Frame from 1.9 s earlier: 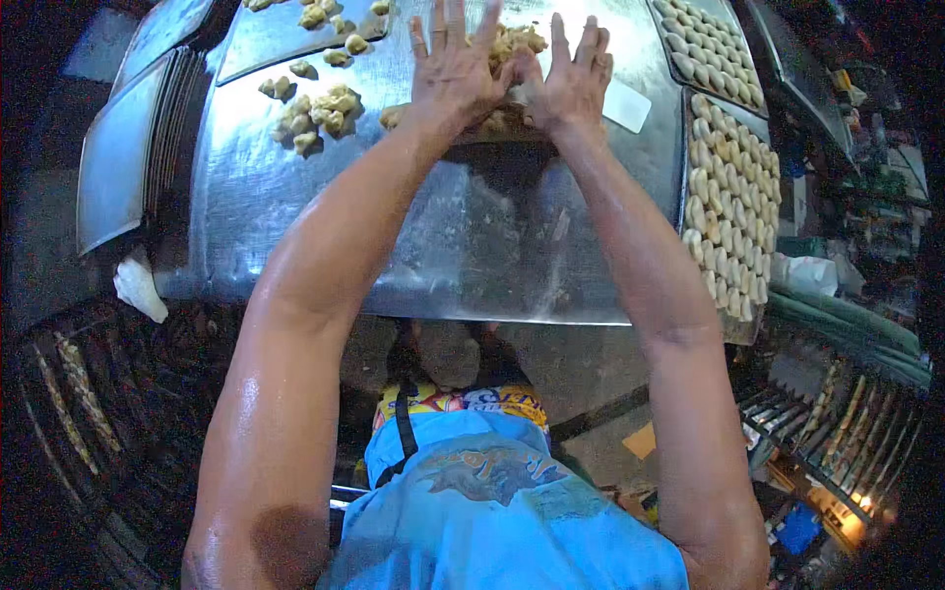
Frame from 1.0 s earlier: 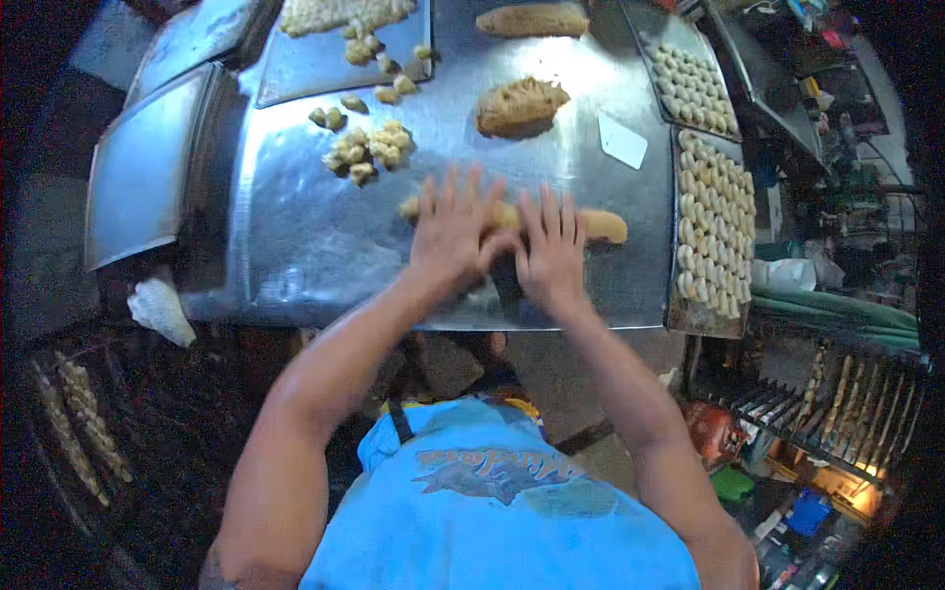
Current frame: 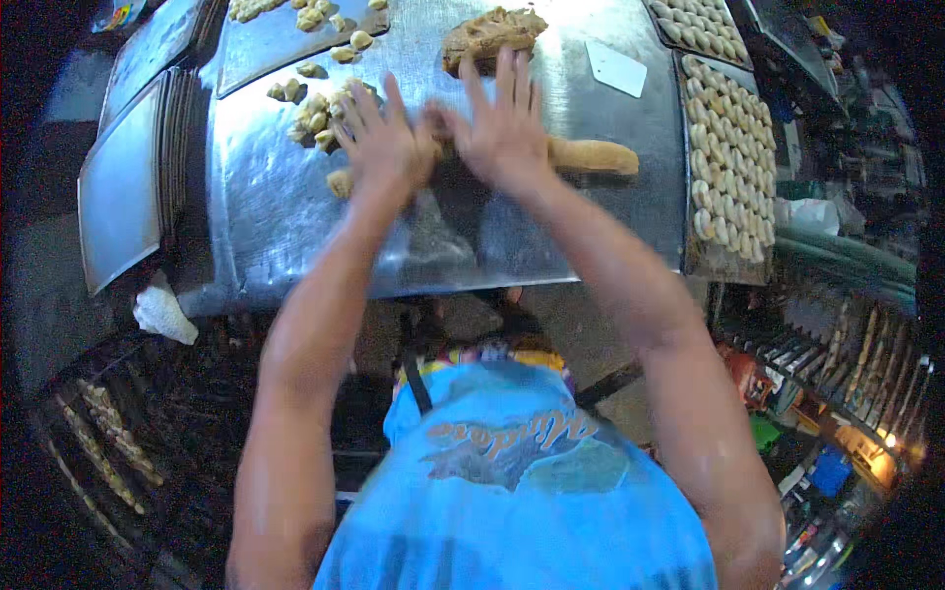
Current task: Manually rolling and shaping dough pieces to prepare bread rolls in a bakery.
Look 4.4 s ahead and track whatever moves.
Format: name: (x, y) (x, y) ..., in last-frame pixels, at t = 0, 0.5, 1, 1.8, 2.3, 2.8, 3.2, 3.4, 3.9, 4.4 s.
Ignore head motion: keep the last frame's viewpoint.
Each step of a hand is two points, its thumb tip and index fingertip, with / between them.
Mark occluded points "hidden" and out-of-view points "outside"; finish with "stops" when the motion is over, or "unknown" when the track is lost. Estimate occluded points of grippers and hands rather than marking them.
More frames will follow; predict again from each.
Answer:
long brown filling log: (480, 150) (482, 190) (496, 163) (498, 137) (454, 154) (447, 148) stops
small pale dough piece: (359, 40) (359, 40) (359, 40) (359, 40) (359, 40) (344, 21) (619, 171) (631, 196) stops
left hand: (421, 110)/(386, 76) (450, 228)/(436, 180) (444, 115)/(421, 78) (560, 109)/(549, 62) (455, 170)/(443, 132) (372, 38)/(368, 34) (614, 174)/(613, 167) (623, 199)/(620, 187) (603, 214)/(614, 184) (602, 229)/(610, 204)
right hand: (451, 111)/(465, 62) (571, 111)/(590, 73) (567, 110)/(589, 74) (609, 89)/(627, 54) (556, 175)/(552, 144) (584, 170)/(601, 135) (653, 210)/(659, 192) (647, 209)/(648, 193) (625, 213)/(629, 190) (626, 136)/(632, 113)

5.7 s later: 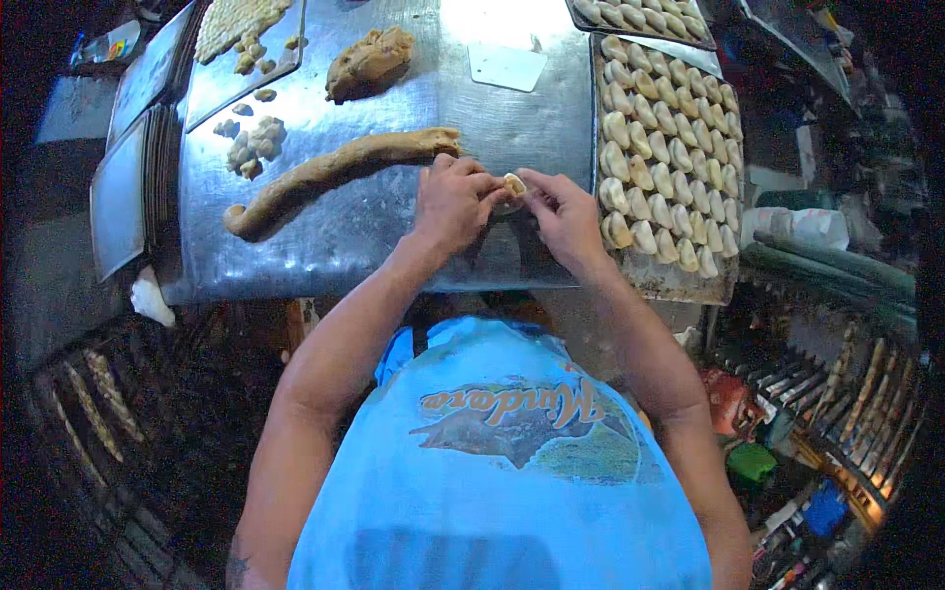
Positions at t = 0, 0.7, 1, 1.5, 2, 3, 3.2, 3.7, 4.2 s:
small pale dough piece: (512, 187) (391, 175) (423, 177) (522, 193) (513, 207) (498, 212) (499, 208) (511, 216) (511, 230)
left hand: (501, 189)/(502, 169) (388, 190)/(394, 168) (410, 182)/(425, 163) (512, 200)/(516, 180) (506, 207)/(504, 190) (479, 217)/(494, 174) (477, 225)/(494, 190) (514, 156)/(528, 123) (387, 171)/(395, 185)
right hand: (528, 204)/(519, 186) (461, 154)/(457, 139) (478, 187)/(478, 176) (517, 207)/(517, 183) (514, 220)/(514, 202) (514, 216)/(506, 199) (504, 212)/(503, 197) (570, 174)/(570, 141) (485, 161)/(510, 123)

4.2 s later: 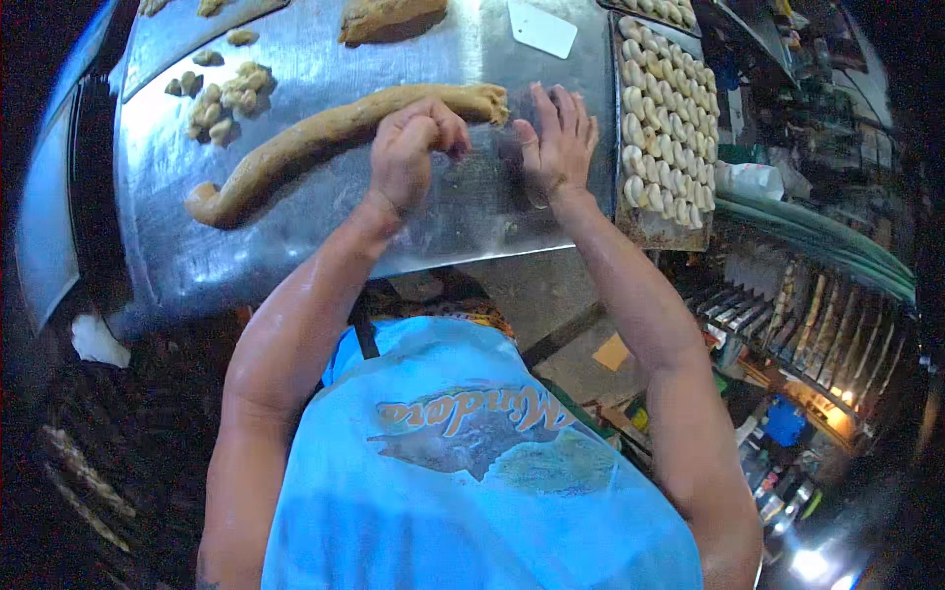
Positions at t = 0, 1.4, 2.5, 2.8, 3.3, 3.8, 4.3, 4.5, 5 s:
small pale dough piece: (537, 192) (632, 208) hidden hidden hidden hidden hidden hidden hidden
left hand: (440, 129)/(447, 145) (483, 176)/(481, 179) (628, 167)/(615, 147) (683, 288)/(675, 267) (652, 345)/(645, 342) (677, 336)/(670, 329) (693, 372)/(692, 361) (702, 345)/(700, 337) (693, 331)/(692, 319)
right hand: (514, 123)/(535, 87) (636, 211)/(646, 201) (720, 338)/(726, 325) (694, 500)/(704, 493) (683, 493)/(687, 490) (622, 544)/(623, 544) outside outside outside

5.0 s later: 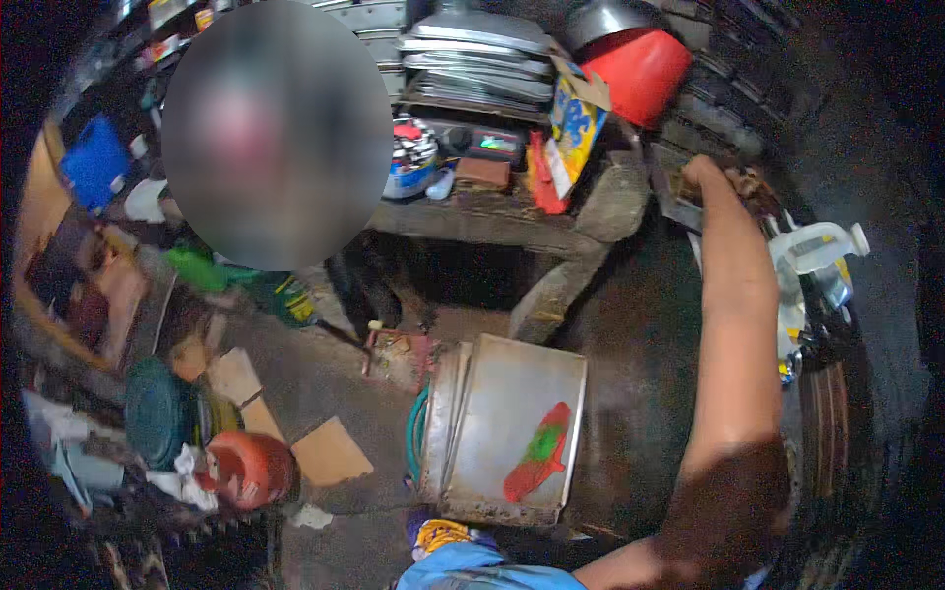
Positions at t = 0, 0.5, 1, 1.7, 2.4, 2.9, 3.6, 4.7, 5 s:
right hand: (648, 165)/(655, 163) (323, 488)/(294, 505) unknown

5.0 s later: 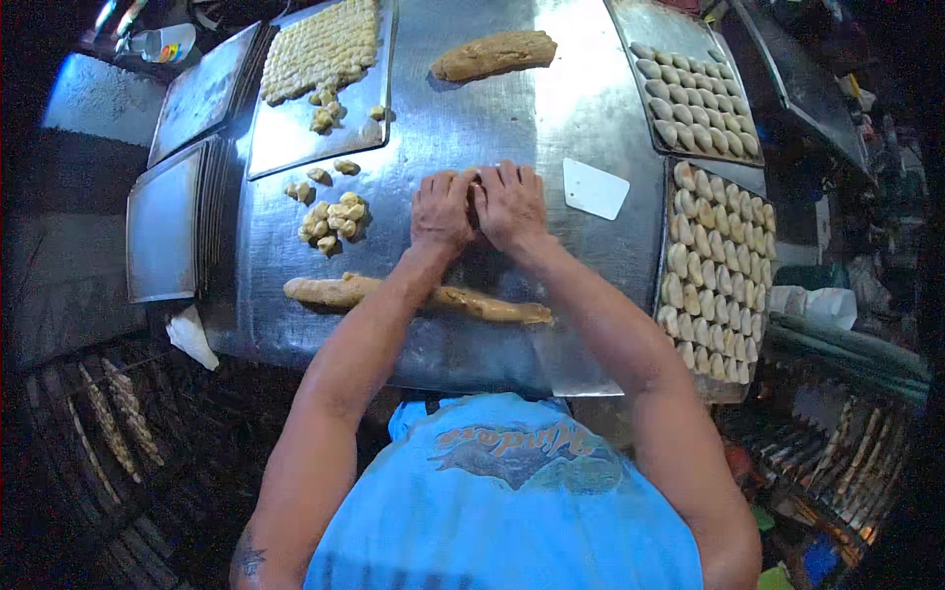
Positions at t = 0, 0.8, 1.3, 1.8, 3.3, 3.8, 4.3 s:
rough brown lump of filling: (477, 202) (466, 166) (476, 166) stops
small pale dough piece: hidden (307, 175) (345, 189) (600, 310) (593, 338) (595, 323) (595, 323)
left hand: (471, 200)/(469, 176) (359, 167)/(354, 156) (387, 178)/(385, 166) (574, 280)/(575, 260) (575, 360)/(578, 323) (510, 283)/(512, 251) (518, 291)/(521, 273)
right hand: (474, 181)/(481, 168) (460, 191)/(472, 156) (493, 140)/(501, 139) (578, 287)/(576, 266) (585, 264)/(589, 234) (541, 276)/(534, 250) (542, 288)/(536, 275)

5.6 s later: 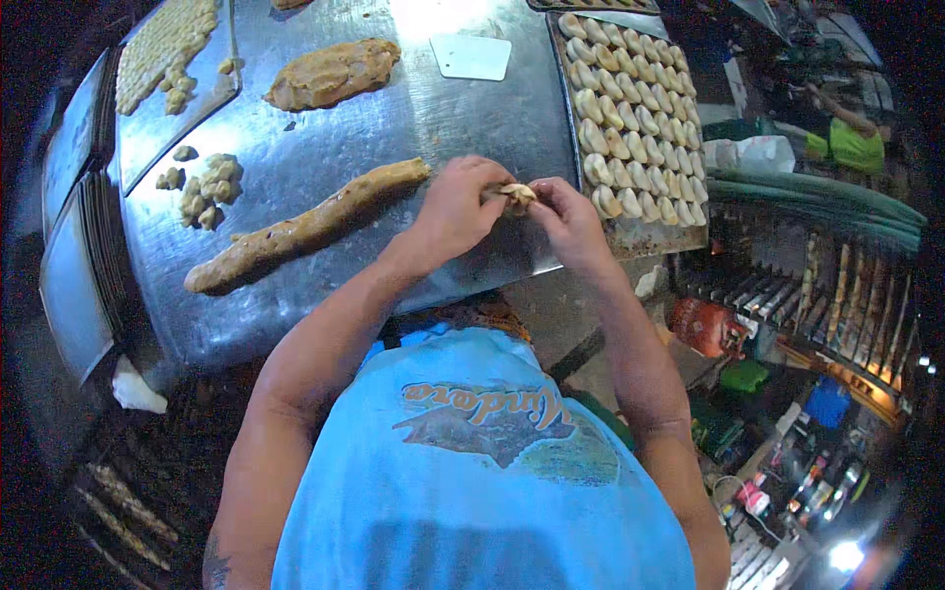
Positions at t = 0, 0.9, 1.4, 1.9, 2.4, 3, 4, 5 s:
small pale dough piece: (517, 195) (516, 211) (527, 207) (519, 207) (540, 206) (514, 227) (558, 247) hidden
left hand: (497, 197)/(502, 180) (504, 213)/(488, 191) (511, 209)/(518, 171) (492, 231)/(505, 201) (517, 144)/(514, 110) (451, 165)/(457, 128) (467, 233)/(485, 213) (184, 168)/(178, 170)
right hand: (528, 208)/(526, 186) (522, 209)/(518, 191) (529, 213)/(523, 201) (519, 226)/(517, 200) (592, 165)/(563, 132) (487, 160)/(502, 114) (548, 250)/(553, 232) (569, 205)/(573, 194)

